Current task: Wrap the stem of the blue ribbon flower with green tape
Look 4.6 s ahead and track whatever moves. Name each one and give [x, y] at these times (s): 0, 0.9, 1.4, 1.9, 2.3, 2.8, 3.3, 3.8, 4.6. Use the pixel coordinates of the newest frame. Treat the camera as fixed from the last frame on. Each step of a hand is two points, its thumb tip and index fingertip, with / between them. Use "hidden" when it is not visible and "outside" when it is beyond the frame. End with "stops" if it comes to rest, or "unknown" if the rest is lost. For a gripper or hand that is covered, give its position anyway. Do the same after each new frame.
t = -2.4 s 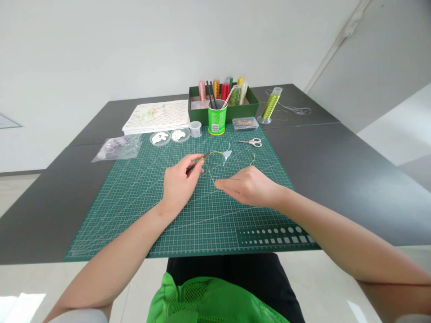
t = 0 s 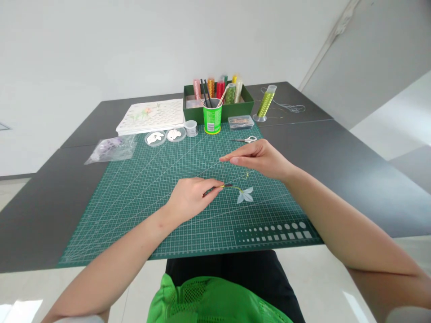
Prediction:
blue ribbon flower with stem: [242, 193] [225, 156] [220, 150] [224, 158] [243, 195] [245, 184] [249, 190] [251, 193] [209, 143]
thin green tape strand: [223, 172] [217, 166] [209, 167] [206, 173] [219, 176] [219, 173] [235, 176] [220, 178] [213, 175]
left hand: [220, 186]/[223, 186] [206, 164]/[208, 161] [207, 163]/[209, 162] [207, 167]/[210, 166] [220, 190]/[225, 194] [219, 183]/[218, 175] [225, 188]/[218, 185] [229, 195]/[226, 198] [204, 161]/[204, 168]
right hand: [227, 163]/[219, 161] [221, 159]/[221, 169] [212, 170]/[201, 169] [214, 180]/[205, 184] [221, 162]/[213, 165] [217, 166]/[212, 169] [218, 162]/[211, 164] [217, 167]/[207, 166] [222, 178]/[220, 184]

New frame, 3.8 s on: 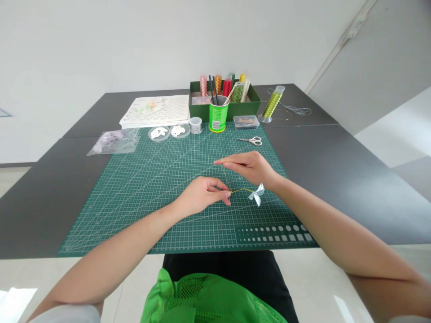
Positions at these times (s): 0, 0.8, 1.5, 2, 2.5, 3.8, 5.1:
blue ribbon flower with stem: [255, 193] [215, 140] [244, 182] [249, 185] [230, 150] [240, 177] [216, 142]
thin green tape strand: [225, 177] [217, 173] [220, 179] [226, 180] [220, 173] [223, 174] [222, 182]
left hand: [233, 194]/[229, 197] [209, 159]/[209, 166] [221, 190]/[220, 199] [225, 192]/[224, 199] [218, 171]/[220, 171] [222, 187]/[222, 194] [207, 163]/[210, 161]
right hand: [222, 165]/[212, 164] [227, 177]/[224, 182] [240, 155]/[220, 173] [248, 136]/[223, 176] [241, 139]/[225, 177] [229, 165]/[220, 167] [233, 187]/[226, 190]

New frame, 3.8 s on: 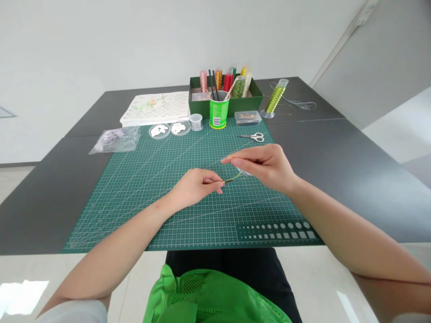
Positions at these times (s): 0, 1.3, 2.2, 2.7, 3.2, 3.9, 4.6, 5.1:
blue ribbon flower with stem: [241, 173] [216, 138] [246, 176] [241, 158] [237, 151] [220, 133] [199, 118] [192, 114]
thin green tape strand: [223, 170] [223, 179] [224, 172] [249, 176] [238, 153] [228, 169] [230, 145] [233, 135]
left hand: [223, 184]/[223, 191] [207, 159]/[211, 157] [223, 187]/[226, 188] [220, 175]/[225, 171] [217, 171]/[224, 167] [209, 158]/[212, 152] [197, 148]/[200, 141] [193, 145]/[195, 137]
right hand: [229, 161]/[220, 163] [234, 183]/[227, 187] [246, 136]/[224, 165] [236, 143]/[225, 173] [249, 140]/[255, 137] [228, 152]/[218, 155] [261, 133]/[264, 140] [272, 130]/[273, 135]

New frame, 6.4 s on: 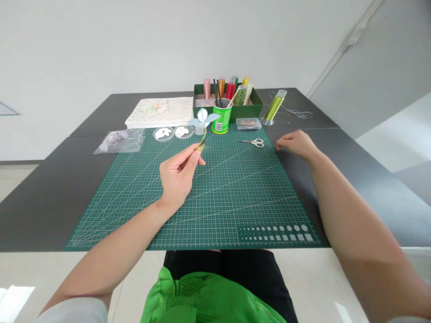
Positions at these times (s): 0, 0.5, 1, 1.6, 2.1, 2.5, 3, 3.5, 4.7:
blue ribbon flower with stem: [204, 123] [218, 130] [221, 134] [190, 115] [217, 131] [228, 142] [221, 137] [228, 147] [241, 158]
thin green tape strand: [239, 149] [208, 169] [226, 175] [227, 142] [245, 152] [224, 162] [215, 162] [218, 165] [226, 167]
left hand: [197, 149]/[200, 141] [205, 153]/[211, 148] [207, 156]/[213, 149] [189, 142]/[192, 136] [204, 154]/[211, 149] [212, 161]/[219, 154] [210, 159]/[214, 153] [214, 165]/[216, 167] [222, 175]/[224, 177]
right hand: [278, 144]/[279, 148] [267, 137]/[262, 131] [219, 165]/[213, 173] [265, 147]/[271, 153] [294, 148]/[298, 149] [230, 156]/[217, 140] [222, 167]/[217, 165] [227, 169]/[226, 173] [227, 166]/[227, 170]

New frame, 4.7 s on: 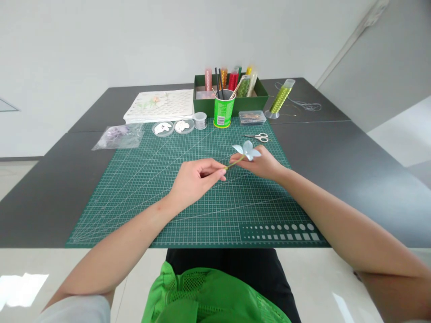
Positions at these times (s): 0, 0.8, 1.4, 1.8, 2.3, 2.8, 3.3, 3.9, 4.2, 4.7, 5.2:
blue ribbon flower with stem: [245, 153] [234, 153] [253, 186] [254, 166] [221, 127] [218, 125] [226, 132] [234, 143] [236, 174] [260, 188] [234, 138]
thin green tape strand: [228, 163] [227, 167] [232, 172] [229, 165] [228, 154] [240, 158] [221, 161] [223, 162] [230, 170] [236, 177] [225, 162]
left hand: [225, 172]/[227, 174] [219, 169]/[222, 172] [228, 192]/[233, 198] [227, 177]/[232, 177] [212, 153]/[215, 147] [210, 152]/[213, 146] [215, 157]/[221, 151] [220, 164]/[220, 162] [224, 180]/[224, 185] [232, 193]/[232, 197] [218, 160]/[219, 157]
right hand: [230, 162]/[230, 166] [237, 165]/[230, 167] [236, 158]/[231, 157] [231, 159]/[228, 159] [241, 145]/[237, 152] [282, 125]/[277, 125] [225, 163]/[216, 158] [234, 169]/[227, 174] [241, 160]/[239, 168] [236, 163]/[237, 167] [229, 166]/[231, 168]

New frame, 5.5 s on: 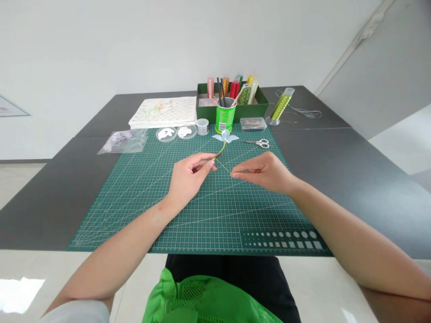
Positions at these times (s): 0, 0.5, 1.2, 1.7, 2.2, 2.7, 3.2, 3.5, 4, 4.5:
blue ribbon flower with stem: [225, 139] [225, 145] [251, 184] [262, 195] [230, 143] [216, 137] [241, 184] [251, 184] [222, 140] [226, 147]
thin green tape strand: [224, 168] [220, 170] [234, 181] [237, 180] [225, 165] [221, 164] [233, 178] [234, 181] [223, 172] [226, 173]
left hand: [215, 162]/[218, 157] [212, 164]/[217, 162] [229, 193]/[234, 191] [234, 199]/[237, 200] [217, 165]/[221, 160] [211, 158]/[212, 156] [228, 189]/[234, 191] [230, 195]/[232, 201] [218, 162]/[217, 160] [217, 167]/[219, 166]
right hand: [230, 176]/[231, 180] [232, 179]/[230, 183] [239, 169]/[240, 175] [236, 165]/[237, 167] [234, 166]/[232, 170] [235, 172]/[233, 176] [240, 166]/[239, 173] [235, 168]/[236, 173] [232, 183]/[231, 187] [237, 179]/[234, 182]

